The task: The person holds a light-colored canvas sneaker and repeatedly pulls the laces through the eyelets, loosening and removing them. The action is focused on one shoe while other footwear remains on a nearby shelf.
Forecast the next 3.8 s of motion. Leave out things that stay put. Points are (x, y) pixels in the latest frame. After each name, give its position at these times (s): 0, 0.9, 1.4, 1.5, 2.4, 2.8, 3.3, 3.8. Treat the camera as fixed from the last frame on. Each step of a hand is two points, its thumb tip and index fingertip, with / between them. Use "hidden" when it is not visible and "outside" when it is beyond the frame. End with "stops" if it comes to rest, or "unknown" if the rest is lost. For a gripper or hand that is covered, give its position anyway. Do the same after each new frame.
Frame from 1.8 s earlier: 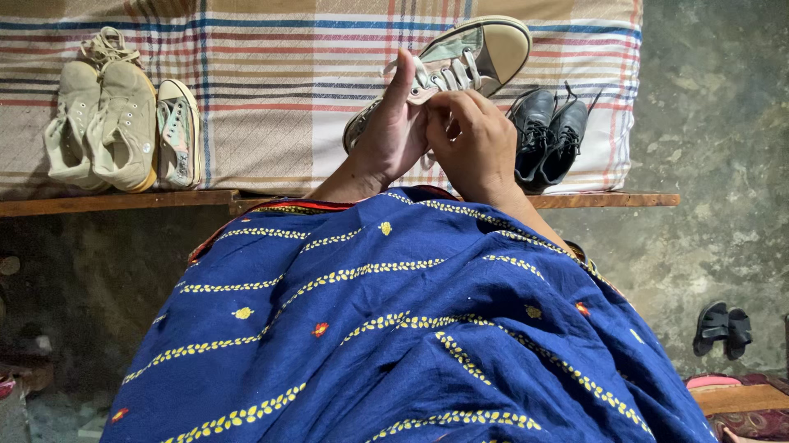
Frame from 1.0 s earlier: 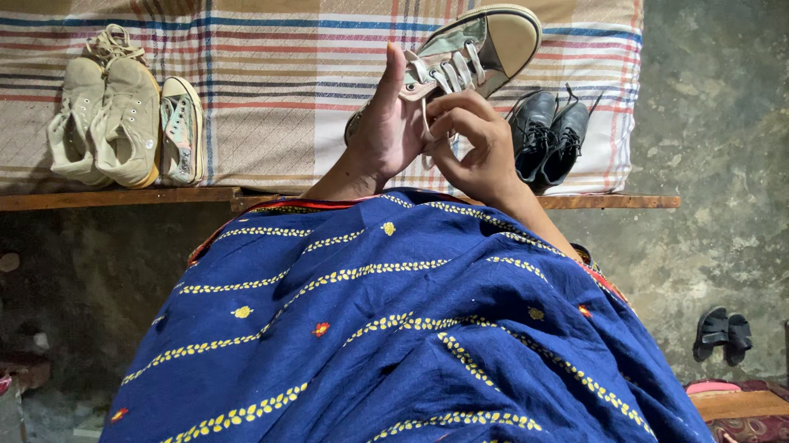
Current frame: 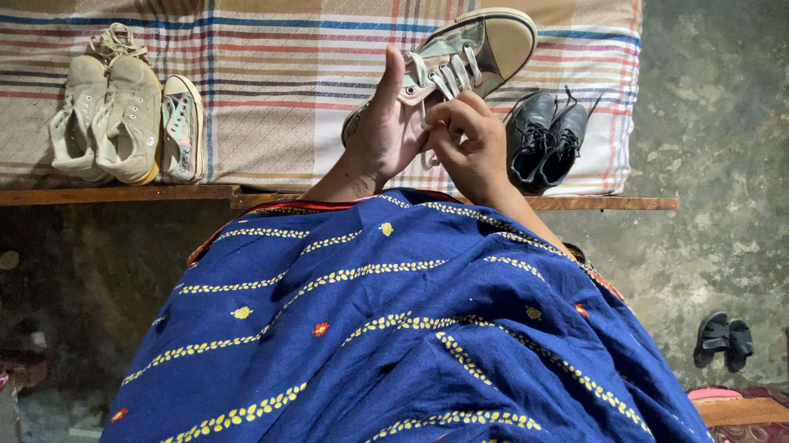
left hand: (382, 53)/(454, 56) (405, 62)/(461, 75) (397, 55)/(462, 61) (394, 49)/(464, 62) (394, 54)/(462, 74) (379, 52)/(454, 56) (392, 53)/(460, 54) (384, 42)/(460, 43)
right hand: (439, 129)/(432, 124) (434, 104)/(438, 90) (451, 116)/(442, 110) (450, 120)/(441, 113) (443, 105)/(439, 87) (441, 134)/(436, 137) (448, 105)/(452, 101) (446, 110)/(437, 105)

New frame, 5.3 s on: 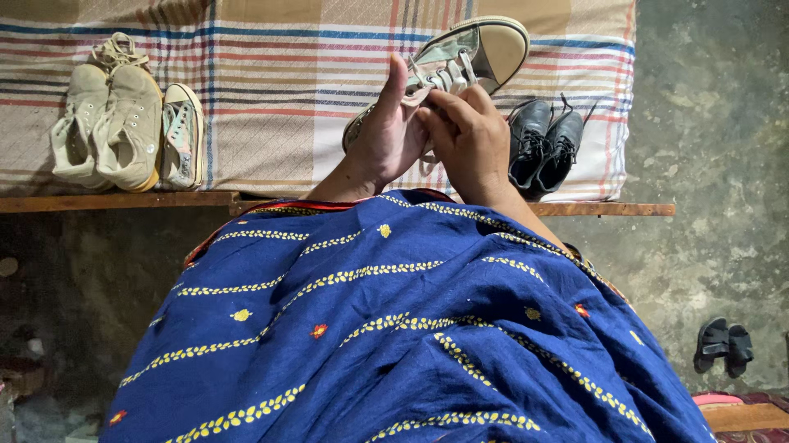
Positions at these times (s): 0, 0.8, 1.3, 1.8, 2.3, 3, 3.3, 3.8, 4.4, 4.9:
gray-green canvas sneaker with cream toe cap: (446, 69) (443, 66) (440, 62) (449, 63) (437, 49) (448, 115) (423, 92) (444, 77) (440, 75) (430, 64)
white shoelace: (444, 80) (439, 80) (435, 77) (443, 76) (425, 73) (420, 89) (417, 95) (437, 90) (440, 88) (427, 78)
left hand: (388, 60)/(458, 69) (370, 50)/(451, 56) (365, 51)/(443, 52) (378, 46)/(460, 57) (341, 28)/(431, 25) (411, 92)/(436, 104) (379, 78)/(414, 89) (397, 72)/(431, 71) (395, 74)/(428, 65) (383, 63)/(424, 62)
right hand: (422, 112)/(431, 95) (417, 125)/(432, 120) (430, 103)/(440, 96) (438, 102)/(438, 99) (418, 196)/(409, 186) unknown

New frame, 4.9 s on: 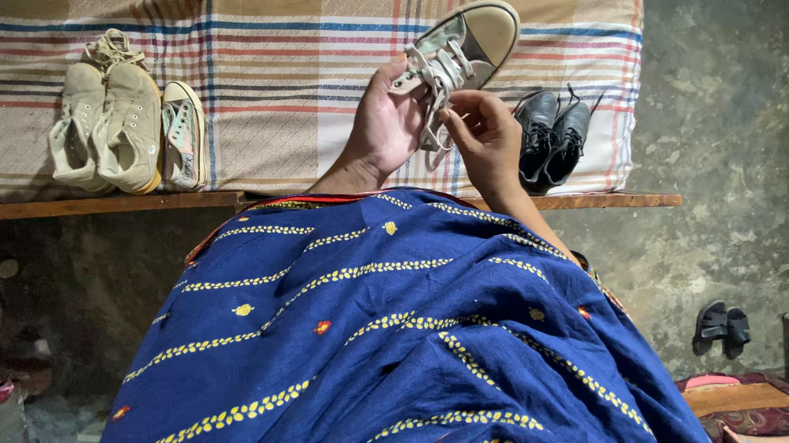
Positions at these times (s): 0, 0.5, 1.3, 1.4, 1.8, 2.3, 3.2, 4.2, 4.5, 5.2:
gray-green canvas sneaker with cream toe cap: (444, 65) (446, 68) (438, 75) (439, 77) (447, 80) (437, 78) (444, 87) (462, 97) (460, 89) (456, 80)
white shoelace: (440, 79) (441, 81) (432, 85) (434, 87) (443, 89) (437, 91) (444, 97) (457, 103) (454, 103) (450, 94)
left hand: (397, 66)/(436, 63) (397, 64)/(437, 69) (389, 69)/(426, 68) (392, 71)/(420, 65) (392, 74)/(432, 74) (389, 65)/(430, 66) (391, 80)/(427, 83) (422, 103)/(457, 99) (427, 111)/(457, 106) (381, 78)/(447, 75)
right hand: (445, 115)/(453, 102) (454, 113)/(463, 111) (440, 120)/(451, 108) (438, 120)/(450, 112) (472, 106)/(478, 103) (478, 103)/(472, 108) (493, 110)/(496, 105) (447, 126)/(453, 124) (449, 126)/(447, 119) (452, 130)/(463, 121)

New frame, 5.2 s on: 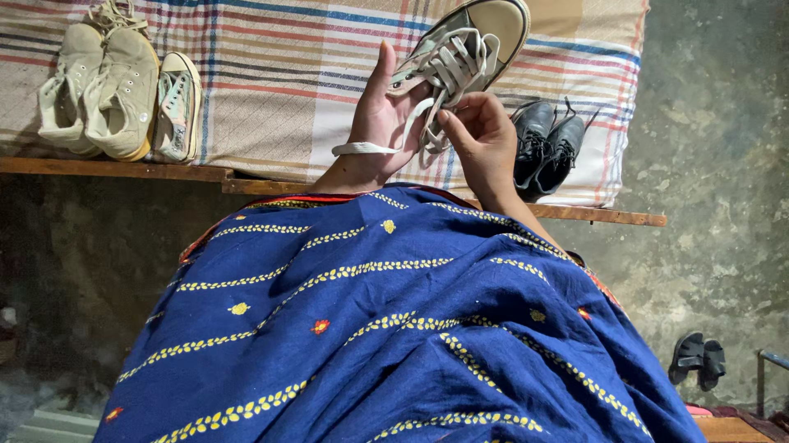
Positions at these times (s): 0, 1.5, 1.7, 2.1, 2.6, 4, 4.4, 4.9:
left hand: (376, 50)/(443, 58) (390, 53)/(431, 68) (383, 49)/(431, 64) (388, 53)/(437, 65) (386, 42)/(440, 50) (388, 54)/(437, 64) (384, 49)/(448, 59) (392, 54)/(445, 58)
right hand: (444, 116)/(456, 108) (421, 136)/(440, 123) (437, 117)/(447, 117) (448, 110)/(459, 101) (481, 103)/(488, 90) (446, 112)/(452, 105) (477, 111)/(480, 102) (448, 114)/(451, 108)

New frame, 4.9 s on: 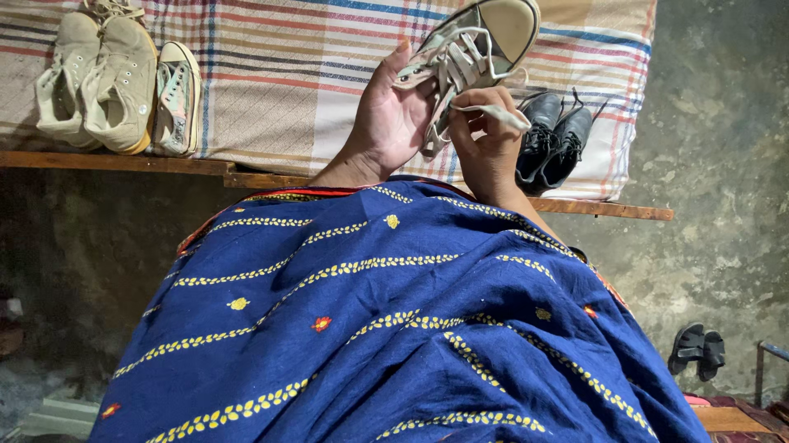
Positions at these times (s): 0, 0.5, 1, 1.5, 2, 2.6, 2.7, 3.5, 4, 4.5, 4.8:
gray-green canvas sneaker with cream toe cap: (461, 62) (458, 59) (456, 62) (458, 65) (454, 69) (449, 88) (452, 92) (451, 105) (430, 63) (438, 58) (438, 62)
white shoelace: (459, 73) (456, 71) (454, 74) (456, 78) (455, 79) (457, 92) (461, 93) (458, 105) (429, 68) (438, 69) (441, 72)
left hand: (398, 49)/(452, 52) (396, 48)/(451, 51) (394, 51)/(448, 56) (398, 55)/(446, 54) (395, 56)/(448, 55) (414, 75)/(446, 72) (415, 77)/(444, 71) (413, 87)/(448, 92) (380, 56)/(425, 53) (403, 55)/(439, 52) (401, 56)/(437, 56)
right hand: (455, 110)/(459, 104) (451, 123)/(465, 108) (460, 112)/(465, 110) (448, 118)/(456, 106) (477, 110)/(478, 105) (486, 107)/(492, 94) (490, 99)/(496, 92) (386, 51)/(415, 35) (442, 95)/(450, 89) (445, 92)/(453, 88) (450, 92)/(458, 93)

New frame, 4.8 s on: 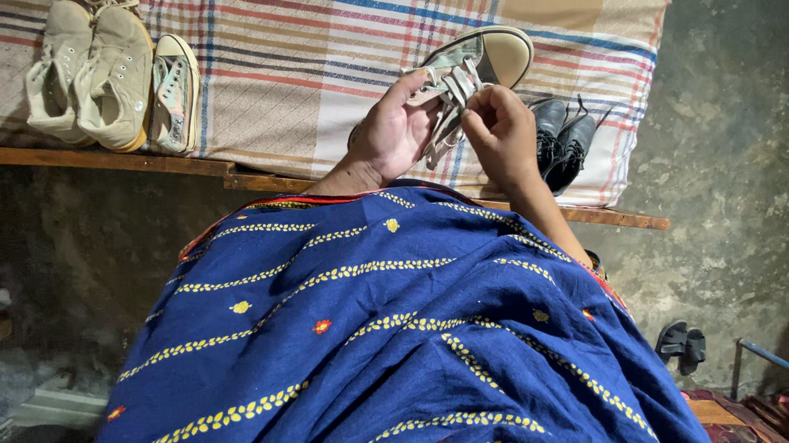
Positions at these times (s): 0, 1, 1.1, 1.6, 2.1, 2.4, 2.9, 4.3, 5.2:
gray-green canvas sneaker with cream toe cap: (454, 81) (454, 80) (454, 81) (445, 80) (431, 71) (446, 74) (447, 68) (441, 53) (447, 66)
white shoelace: (455, 90) (445, 89) (445, 89) (441, 88) (431, 84) (444, 80) (445, 80) (443, 58) (440, 71)
left hand: (417, 74)/(452, 74) (401, 71)/(452, 73) (410, 73)/(457, 78) (405, 67)/(453, 69) (388, 62)/(431, 45) (411, 73)/(448, 72) (399, 58)/(447, 52) (408, 56)/(447, 58) (405, 59)/(458, 76)
right hand: (464, 111)/(472, 111) (440, 140)/(444, 134) (431, 128)/(444, 122) (432, 129)/(437, 104) (423, 150)/(431, 134) (437, 119)/(439, 92) (438, 136)/(440, 130) (424, 87)/(436, 69) (422, 98)/(440, 84)

